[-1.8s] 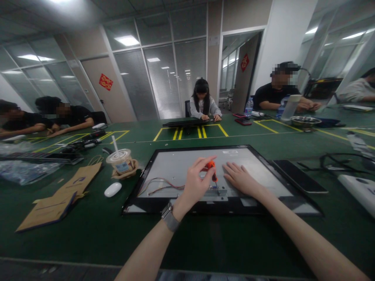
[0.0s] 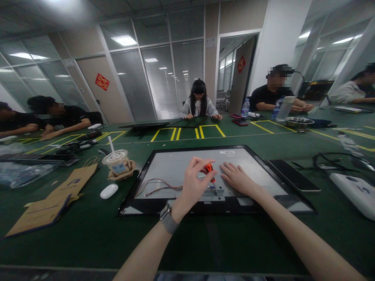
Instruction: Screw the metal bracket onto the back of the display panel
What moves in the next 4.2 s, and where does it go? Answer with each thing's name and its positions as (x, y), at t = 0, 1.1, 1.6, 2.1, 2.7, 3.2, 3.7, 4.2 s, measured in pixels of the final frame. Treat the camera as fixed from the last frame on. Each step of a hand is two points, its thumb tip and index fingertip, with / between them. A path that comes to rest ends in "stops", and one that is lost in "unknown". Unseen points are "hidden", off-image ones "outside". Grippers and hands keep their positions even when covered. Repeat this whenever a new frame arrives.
orange and black screwdriver: (212, 178) (211, 178) (210, 178) (210, 177) (213, 176) (211, 177) (188, 167) (187, 172)
left hand: (215, 171)/(216, 161) (212, 170)/(215, 160) (210, 170)/(212, 157) (206, 168)/(211, 156) (211, 169)/(215, 158) (212, 171)/(214, 161) (184, 158)/(179, 151) (188, 163)/(182, 157)

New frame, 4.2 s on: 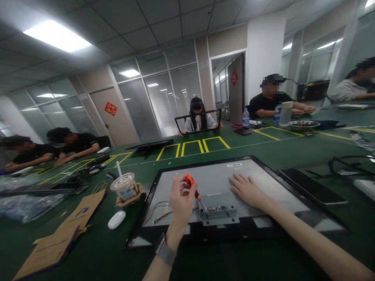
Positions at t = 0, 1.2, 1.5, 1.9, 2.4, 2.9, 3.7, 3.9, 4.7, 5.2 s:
orange and black screwdriver: (195, 192) (205, 200) (203, 198) (198, 197) (197, 194) (197, 196) (198, 197) stops
left hand: (195, 182)/(189, 176) (201, 192)/(209, 187) (199, 187)/(203, 185) (191, 181)/(195, 180) (189, 180)/(194, 175) (188, 180)/(193, 175) (192, 181)/(196, 176) (189, 181)/(197, 178) (191, 181)/(198, 176) (198, 184)/(201, 180)

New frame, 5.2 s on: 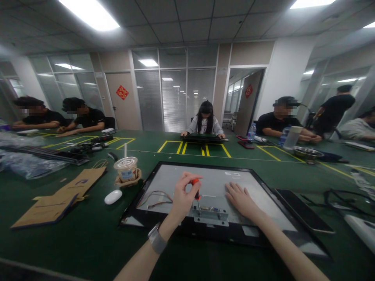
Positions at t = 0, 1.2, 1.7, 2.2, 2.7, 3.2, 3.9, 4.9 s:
left hand: (199, 182)/(202, 179) (193, 177)/(200, 174) (194, 178)/(201, 174) (198, 180)/(201, 181) (199, 179)/(200, 180) (197, 177)/(197, 179) (193, 175)/(197, 176) (193, 175)/(197, 177)

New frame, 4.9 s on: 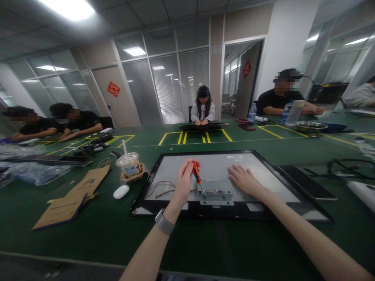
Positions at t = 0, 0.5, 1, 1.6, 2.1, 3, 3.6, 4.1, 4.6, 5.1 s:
left hand: (194, 162)/(198, 163) (193, 162)/(197, 163) (195, 163)/(200, 160) (199, 167)/(196, 163) (201, 167)/(204, 162) (201, 168)/(202, 167) (201, 167)/(202, 164) (198, 165)/(199, 163) stops

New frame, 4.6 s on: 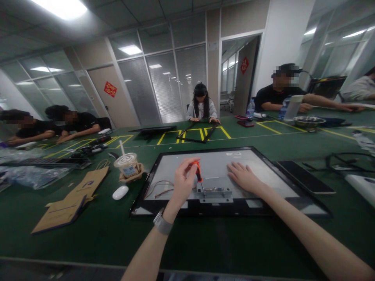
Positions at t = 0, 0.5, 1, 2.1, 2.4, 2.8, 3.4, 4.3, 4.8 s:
left hand: (196, 164)/(200, 160) (195, 164)/(201, 161) (199, 166)/(203, 159) (196, 166)/(200, 157) (201, 168)/(202, 163) (201, 168)/(205, 160) (203, 169)/(207, 163) (199, 166)/(204, 161) (199, 167)/(204, 160)

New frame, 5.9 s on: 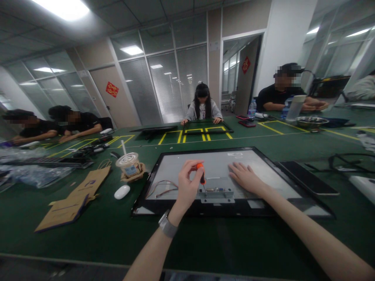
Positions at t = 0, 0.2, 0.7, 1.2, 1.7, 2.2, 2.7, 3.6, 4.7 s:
orange and black screwdriver: (202, 178) (201, 179) (202, 179) (201, 178) (202, 177) (208, 176) (204, 177) (211, 178) (225, 175)
left hand: (201, 167)/(204, 163) (204, 169)/(201, 165) (201, 167)/(204, 165) (199, 165)/(203, 161) (198, 166)/(205, 159) (208, 178)/(212, 163) (205, 172)/(200, 160) (211, 176)/(205, 167) (227, 162)/(232, 161)

